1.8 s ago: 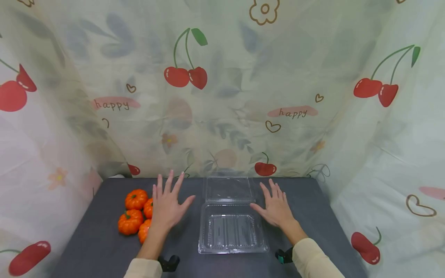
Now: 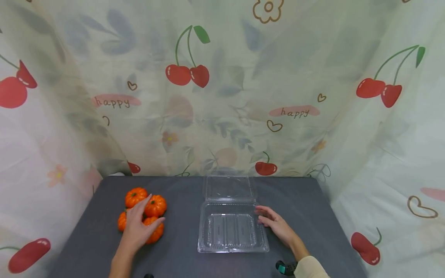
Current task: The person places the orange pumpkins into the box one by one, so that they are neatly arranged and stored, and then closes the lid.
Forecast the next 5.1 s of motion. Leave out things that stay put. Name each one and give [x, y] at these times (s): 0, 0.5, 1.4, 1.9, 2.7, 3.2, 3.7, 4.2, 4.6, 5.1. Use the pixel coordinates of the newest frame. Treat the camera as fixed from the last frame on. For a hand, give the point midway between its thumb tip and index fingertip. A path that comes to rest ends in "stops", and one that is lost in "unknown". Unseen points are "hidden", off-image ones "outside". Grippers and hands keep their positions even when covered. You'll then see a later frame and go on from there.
small orange pumpkin: [152, 230] [152, 230] [158, 231] [161, 228] [172, 212] [187, 202] [201, 193] [219, 192] [229, 195] [233, 205]
left hand: [161, 203] [158, 210] [169, 222] [171, 216] [178, 199] [190, 195] [200, 188] [218, 188] [226, 192] [230, 203]

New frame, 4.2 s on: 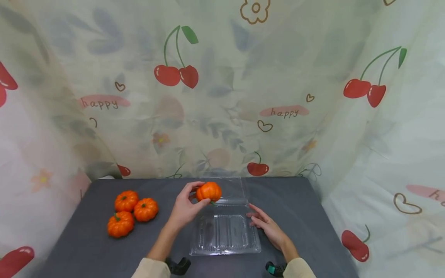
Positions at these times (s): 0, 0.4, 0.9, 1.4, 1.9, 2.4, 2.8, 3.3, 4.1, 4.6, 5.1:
small orange pumpkin: [209, 193] [219, 196] [224, 206] [231, 215] [235, 223] [237, 230] [239, 233] [240, 234] stops
left hand: [209, 190] [217, 193] [222, 204] [229, 212] [233, 219] [236, 226] [238, 229] [239, 225] [243, 229] [238, 208] [226, 199]

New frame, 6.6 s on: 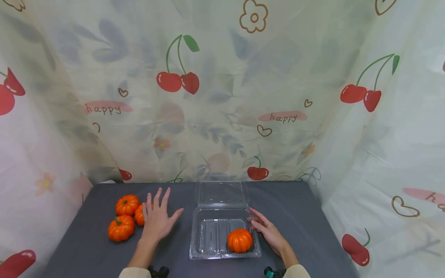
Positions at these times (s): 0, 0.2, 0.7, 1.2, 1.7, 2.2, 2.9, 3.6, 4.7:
small orange pumpkin: [143, 215] [143, 215] [143, 215] [148, 212] [151, 214] [154, 216] [155, 219] [166, 208] [202, 215]
left hand: [178, 197] [172, 196] [158, 201] [156, 205] [159, 208] [165, 212] [163, 205] [169, 195] [200, 207]

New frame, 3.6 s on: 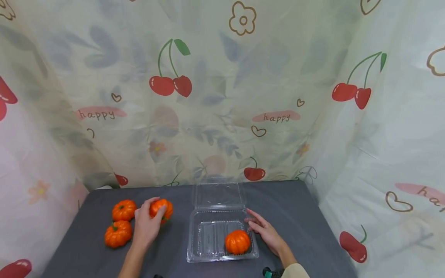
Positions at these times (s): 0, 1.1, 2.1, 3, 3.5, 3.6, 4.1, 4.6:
small orange pumpkin: [161, 211] [198, 217] [208, 234] [209, 242] [208, 244] stops
left hand: [165, 198] [196, 209] [208, 225] [212, 234] [211, 230] [211, 228] [210, 220] [198, 205]

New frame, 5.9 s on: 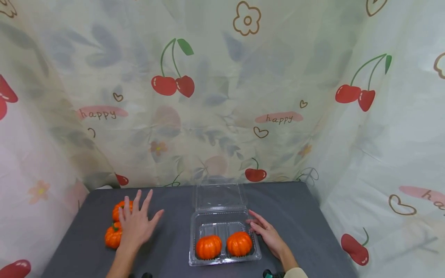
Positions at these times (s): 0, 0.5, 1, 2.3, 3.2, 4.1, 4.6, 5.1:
small orange pumpkin: [116, 236] [116, 236] [116, 236] [120, 230] [126, 215] [151, 210] [167, 203] [186, 202]
left hand: [160, 197] [143, 200] [128, 208] [125, 219] [137, 208] [155, 194] [169, 194] [188, 194]

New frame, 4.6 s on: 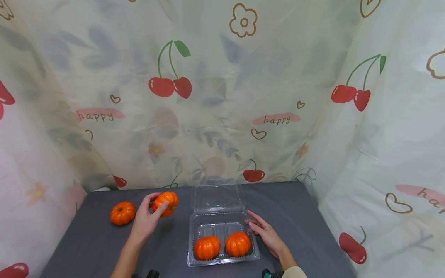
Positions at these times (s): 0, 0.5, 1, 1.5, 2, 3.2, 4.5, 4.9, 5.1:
small orange pumpkin: [165, 204] [185, 203] [199, 203] [213, 209] [224, 212] [236, 222] [221, 226] stops
left hand: [167, 195] [186, 195] [198, 198] [212, 203] [223, 207] [235, 216] [219, 200] [205, 195] [198, 195]

